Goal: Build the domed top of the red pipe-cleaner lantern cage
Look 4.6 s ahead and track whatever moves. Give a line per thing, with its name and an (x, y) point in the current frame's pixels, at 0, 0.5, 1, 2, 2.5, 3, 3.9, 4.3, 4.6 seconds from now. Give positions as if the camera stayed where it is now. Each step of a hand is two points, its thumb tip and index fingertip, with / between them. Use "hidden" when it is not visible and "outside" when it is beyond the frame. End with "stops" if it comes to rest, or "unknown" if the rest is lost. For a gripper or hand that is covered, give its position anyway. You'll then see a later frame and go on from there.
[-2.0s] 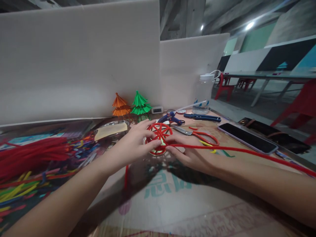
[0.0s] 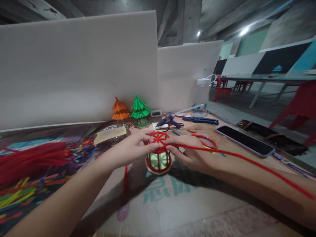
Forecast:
red pipe-cleaner lantern cage: (159, 153) (157, 142) (156, 139) (153, 136) (144, 131) (143, 129) (146, 132) stops
long red pipe cleaner: (237, 155) (215, 174) (209, 173) (198, 164) (185, 155) (167, 164) (169, 170) stops
blue hot glue gun: (168, 120) (168, 120) (168, 120) (169, 120) (173, 112) (172, 145) (171, 149) stops
left hand: (162, 143)/(156, 153) (159, 147)/(155, 151) (158, 147)/(154, 150) (153, 144)/(147, 150) (145, 138)/(139, 143) (144, 136)/(139, 140) (146, 140)/(142, 143) stops
right hand: (167, 148)/(162, 146) (170, 151)/(161, 145) (169, 150)/(162, 144) (171, 126)/(172, 121) (169, 118)/(169, 119) (171, 149)/(169, 148) (170, 153)/(173, 152) stops

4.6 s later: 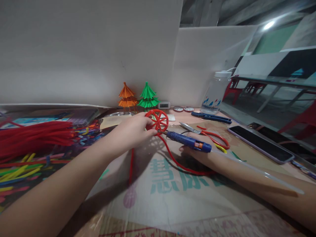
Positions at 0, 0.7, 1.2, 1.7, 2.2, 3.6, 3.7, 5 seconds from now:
red pipe-cleaner lantern cage: (157, 122) (155, 121) (155, 126) (155, 127) (157, 127) (161, 141) stops
long red pipe cleaner: (180, 165) (182, 162) (203, 159) (202, 158) (171, 137) (173, 132) (173, 131) (219, 127)
blue hot glue gun: (190, 142) (194, 137) (180, 105) (179, 110) stops
left hand: (156, 130)/(151, 134) (156, 129)/(147, 135) (155, 132)/(146, 136) (156, 131)/(146, 135) (158, 132)/(152, 136) (163, 138)/(159, 142) (163, 138)/(159, 141) (139, 102)/(135, 108)
right hand: (180, 147)/(183, 146) (182, 141)/(187, 141) (177, 111)/(180, 112) (186, 115)/(189, 117) (174, 139)/(173, 138) (176, 132)/(173, 135) (176, 131)/(172, 135) (175, 131)/(170, 135)

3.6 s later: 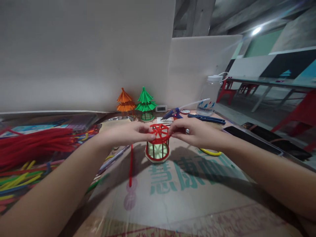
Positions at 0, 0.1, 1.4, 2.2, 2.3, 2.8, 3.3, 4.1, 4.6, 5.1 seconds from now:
long red pipe cleaner: (169, 134) (169, 134) (211, 128) (209, 126) (211, 127) (210, 126) (210, 129) (220, 138) (217, 137) (217, 133)
left hand: (160, 140)/(156, 144) (160, 140)/(157, 144) (136, 109)/(133, 114) (159, 141)/(157, 141) (159, 141)/(157, 141) (149, 132)/(149, 131) (141, 119)/(136, 130) (159, 138)/(164, 146) (161, 139)/(160, 149) (159, 138)/(161, 148)
right hand: (172, 134)/(169, 137) (172, 133)/(168, 137) (171, 133)/(166, 137) (172, 132)/(166, 135) (172, 131)/(167, 135) (172, 133)/(168, 137) (171, 133)/(167, 138) (167, 139)/(164, 144) (168, 140)/(163, 144) (170, 138)/(165, 143)

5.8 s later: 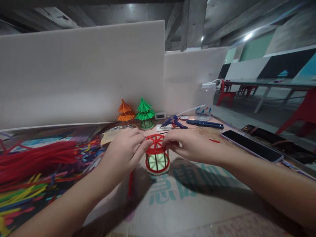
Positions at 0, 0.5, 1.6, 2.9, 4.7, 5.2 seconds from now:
red pipe-cleaner lantern cage: (157, 154) (157, 153) (158, 150) (157, 152) (158, 145) (158, 145)
long red pipe cleaner: (213, 140) (164, 147) (190, 153) (195, 162) (186, 160) (186, 160)
blue hot glue gun: (172, 120) (172, 120) (172, 120) (185, 116) (195, 150) (195, 151)
left hand: (151, 141)/(147, 150) (156, 144)/(160, 152) (157, 152)/(159, 156) (155, 155)/(153, 161) (157, 153)/(153, 157) (157, 153)/(153, 157)
right hand: (168, 145)/(163, 149) (165, 147)/(160, 150) (175, 135)/(175, 137) (178, 122)/(178, 127) (188, 161)/(190, 154) (188, 162)/(184, 152)

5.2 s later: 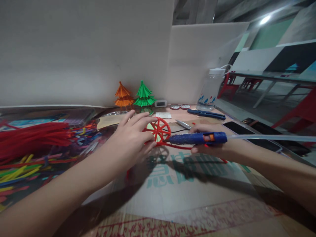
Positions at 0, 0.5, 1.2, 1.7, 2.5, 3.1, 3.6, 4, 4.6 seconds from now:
red pipe-cleaner lantern cage: (159, 132) (158, 132) (157, 132) (156, 132) (156, 132) (156, 133) (155, 146) (153, 134) (163, 131)
long red pipe cleaner: (188, 148) (188, 148) (192, 145) (190, 144) (166, 137) (167, 136) (165, 140) (172, 135) (201, 138)
blue hot glue gun: (199, 139) (199, 137) (181, 108) (174, 108) stops
left hand: (157, 140)/(153, 143) (157, 140)/(152, 144) (155, 140)/(153, 142) (154, 139)/(150, 143) (155, 139)/(156, 141) (157, 140)/(154, 143) (151, 138)/(150, 141) (154, 129)/(151, 137) (160, 141)/(160, 142)
right hand: (189, 150)/(186, 140) (189, 148)/(192, 142) (178, 113)/(181, 112) (175, 114)/(176, 112) (171, 138)/(169, 142) (167, 134)/(163, 132) (165, 142)/(165, 145) (169, 145)/(172, 145) (168, 145)/(166, 146)

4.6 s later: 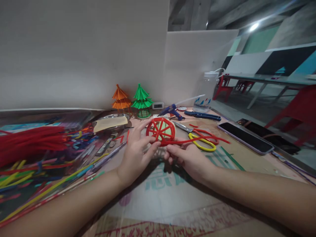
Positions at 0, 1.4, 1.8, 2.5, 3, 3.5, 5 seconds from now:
long red pipe cleaner: (197, 139) hidden (194, 127) (198, 131) (196, 130) (197, 131) (187, 124)
left hand: (158, 143)/(157, 144) (158, 142)/(159, 137) (156, 142)/(157, 138) (155, 141)/(156, 139) (155, 142)/(156, 138) (159, 145)/(160, 142) unknown

